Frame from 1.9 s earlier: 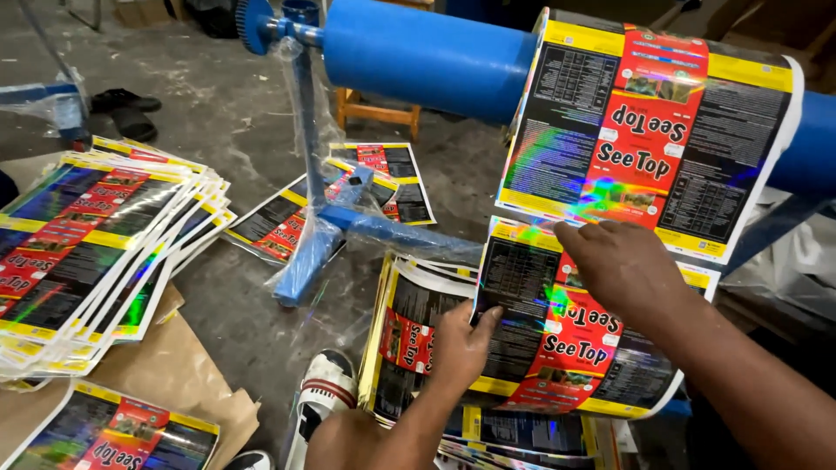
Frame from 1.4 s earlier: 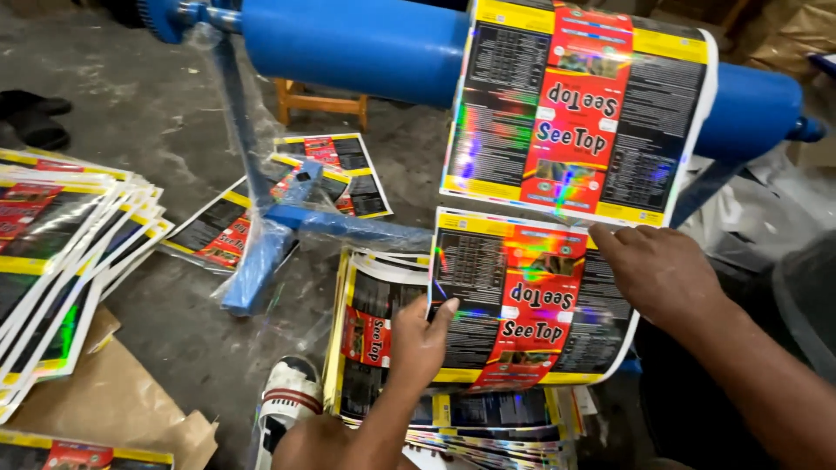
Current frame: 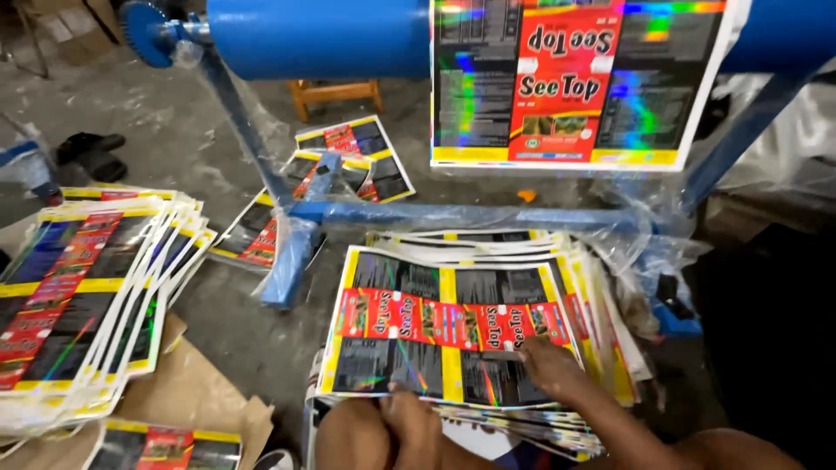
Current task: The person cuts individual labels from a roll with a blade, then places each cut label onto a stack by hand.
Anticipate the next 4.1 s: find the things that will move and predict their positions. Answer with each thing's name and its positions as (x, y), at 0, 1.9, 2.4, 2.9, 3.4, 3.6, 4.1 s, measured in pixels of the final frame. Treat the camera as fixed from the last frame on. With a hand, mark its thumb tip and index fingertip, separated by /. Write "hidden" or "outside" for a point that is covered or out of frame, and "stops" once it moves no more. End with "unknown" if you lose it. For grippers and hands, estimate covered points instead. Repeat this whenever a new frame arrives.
roll of SeeTop labels: (572, 33) outside (588, 32) stops
thin metal blade: hidden (585, 288) (486, 162) (453, 183) (479, 191) hidden hidden
SeeTop label sheet: (447, 324) (391, 324) stops
SeeTop label sheet: hidden (532, 230) (533, 323) (511, 350) (508, 358) (505, 355) (512, 356)
left hand: (396, 386)/(396, 378) (448, 119)/(454, 123) (456, 214)/(460, 219) (453, 252)/(454, 254) (449, 259)/(448, 267) (449, 259)/(448, 270) (450, 259)/(452, 264)
right hand: (524, 353)/(529, 352) (649, 279)/(646, 268) (523, 189)/(522, 165) (482, 202)/(483, 184) (529, 224)/(507, 194) (567, 232)/(546, 194) (691, 238)/(671, 203)

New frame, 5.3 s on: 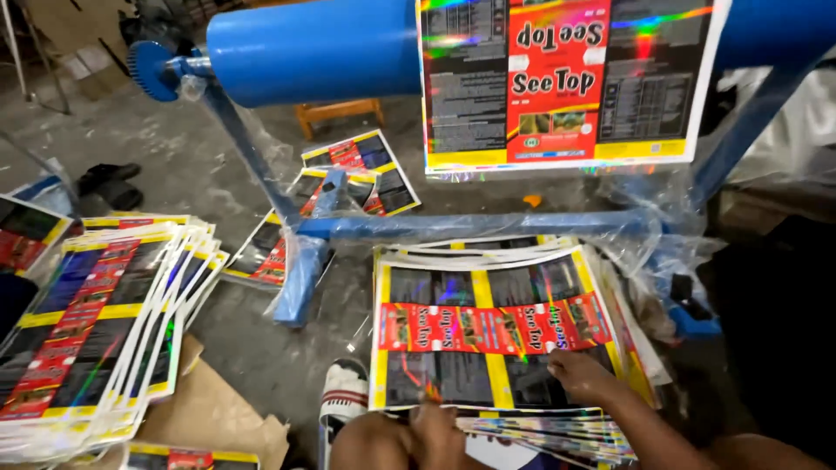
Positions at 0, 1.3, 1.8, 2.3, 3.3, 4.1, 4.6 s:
roll of SeeTop labels: (562, 37) (580, 22) (570, 18) (571, 40) stops
thin metal blade: hidden hidden (574, 318) (484, 198) (438, 200) hidden hidden
SeeTop label sheet: (490, 329) hidden (401, 340) stops
SeeTop label sheet: hidden (588, 156) (552, 274) (508, 358) (441, 376) (459, 366) (487, 348)
left hand: (427, 391)/(438, 400) (456, 276)/(461, 246) (451, 165)/(456, 169) (461, 240)/(466, 242) (453, 257)/(453, 258) (456, 255)/(453, 275) (455, 251)/(456, 260)

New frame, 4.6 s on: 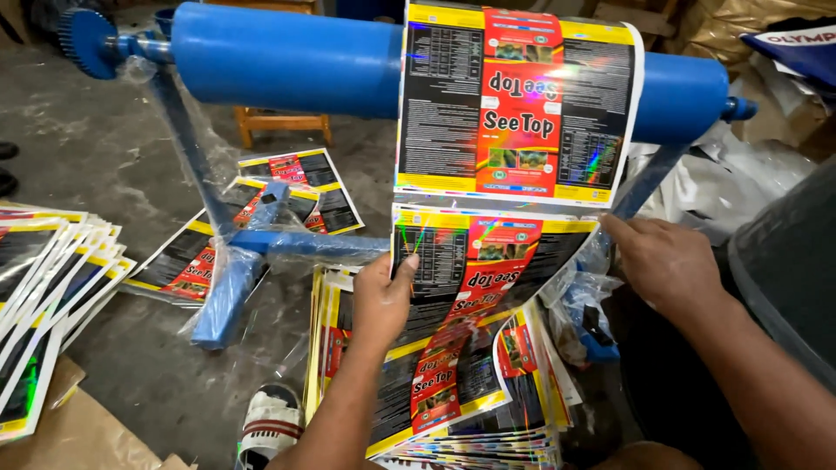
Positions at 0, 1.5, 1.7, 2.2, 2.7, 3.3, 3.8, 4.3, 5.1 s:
roll of SeeTop labels: (519, 91) (519, 91) (523, 81) (542, 75) (540, 78) (549, 85) (532, 93) stops
thin metal blade: hidden (448, 392) (441, 386) hidden hidden (523, 255) (443, 195) (421, 204) hidden
SeeTop label sheet: (460, 326) (450, 352) (444, 402) stops
SeeTop label sheet: hidden hidden (498, 105) (515, 112) (499, 208) (498, 290) (503, 327) (494, 335) (492, 338)
left hand: (415, 257)/(414, 267) (396, 354)/(393, 351) (393, 167)/(381, 164) (417, 199)/(422, 203) (425, 176)/(429, 168) (432, 229)/(433, 239) (432, 284)/(429, 289) (424, 295)/(422, 293) (420, 298)/(422, 296)
right hand: (625, 250)/(608, 220) (464, 390)/(468, 389) (464, 383)/(467, 384) unknown

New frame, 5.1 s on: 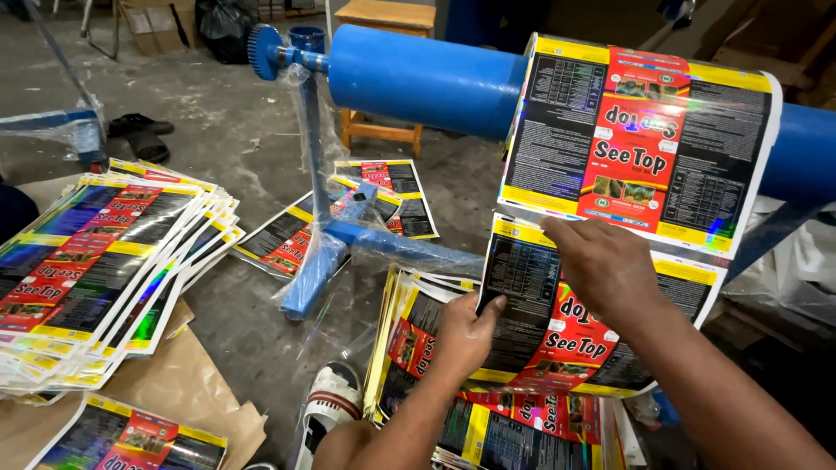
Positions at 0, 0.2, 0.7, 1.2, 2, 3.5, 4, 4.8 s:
roll of SeeTop labels: (640, 128) (640, 128) (640, 128) (640, 128) (640, 128) (666, 111) (667, 104) (677, 108)
thin metal blade: hidden hidden hidden hidden (807, 281) (594, 360) (607, 333) (636, 271)
SeeTop label sheet: (568, 352) (570, 353) (576, 350) (581, 345) (549, 308) (506, 402) stops
SeeTop label sheet: hidden hidden hidden hidden hidden (630, 147) (609, 204) (591, 286)
left hand: (504, 300)/(503, 300) (503, 301)/(505, 304) (506, 297)/(499, 314) (506, 294)/(500, 314) (451, 296)/(454, 289) (518, 203)/(518, 212) (509, 246)/(518, 232) (529, 218)/(531, 221)
right hand: (568, 248)/(548, 224) (591, 253)/(572, 230) (682, 271)/(662, 248) (756, 289)/(741, 262) outside (608, 379)/(594, 382) unknown

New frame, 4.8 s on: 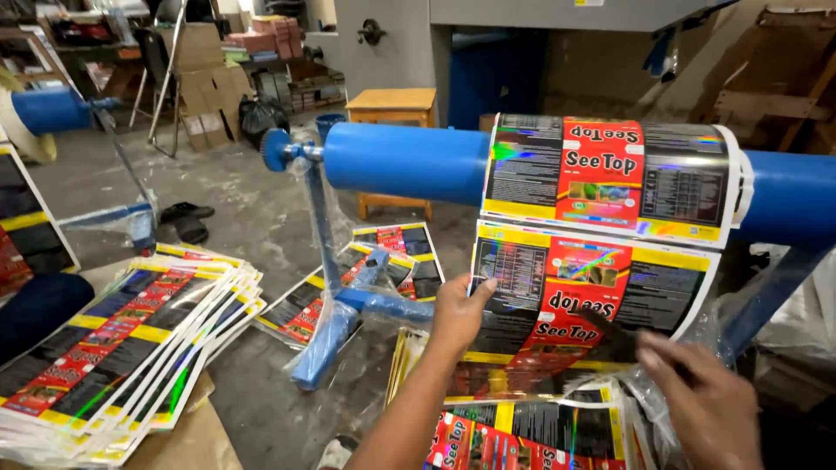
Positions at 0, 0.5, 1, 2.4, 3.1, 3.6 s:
roll of SeeTop labels: (611, 172) (595, 183) stops
thin metal blade: (609, 328) (498, 265) (485, 274) hidden hidden (778, 338)
SeeTop label sheet: (562, 346) (562, 399) (563, 409) (561, 408) (565, 404) (494, 366)
left hand: (494, 282)/(499, 284) (487, 332)/(485, 331) (485, 341)/(479, 339) (484, 339)/(479, 346) (488, 337)/(486, 337) (398, 367)/(403, 358)
right hand: (647, 358)/(648, 335) (524, 280)/(516, 266) (522, 288)/(504, 277) (660, 325)/(629, 297) (755, 341)/(729, 311) (825, 371)/(828, 370)

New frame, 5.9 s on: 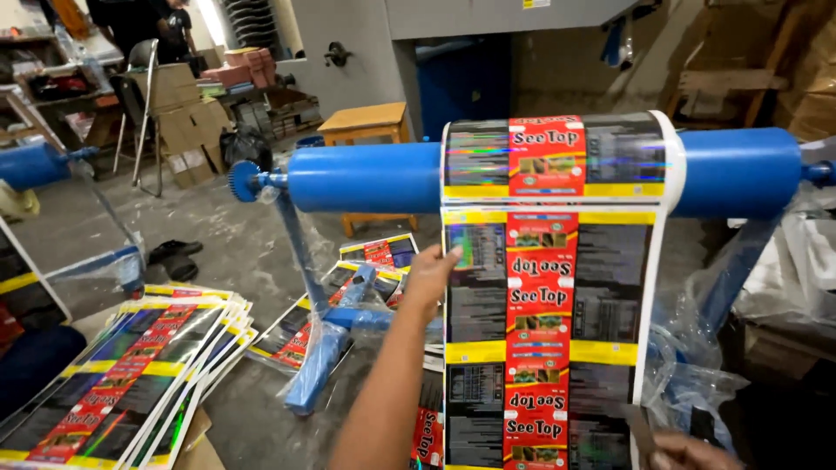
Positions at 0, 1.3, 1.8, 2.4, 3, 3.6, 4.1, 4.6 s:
roll of SeeTop labels: (555, 167) (564, 191) (564, 191) (564, 191) (564, 191) (564, 191) (564, 191) (554, 184)
thin metal blade: (639, 431) (459, 300) hidden hidden hidden hidden hidden outside
SeeTop label sheet: (538, 350) (493, 433) (493, 435) (504, 429) (512, 433) (486, 391) (509, 463) (513, 461)
left hand: (461, 253)/(465, 258) (458, 352)/(457, 359) (458, 352)/(455, 367) (456, 349)/(460, 359) (458, 347)/(465, 348) (384, 400)/(388, 394) outside (455, 251)/(461, 255)
right hand: (657, 444)/(648, 436) (508, 326)/(479, 300) (585, 340)/(555, 307) (683, 349)/(648, 309) (735, 350)/(700, 310) (697, 411)/(701, 407) outside outside

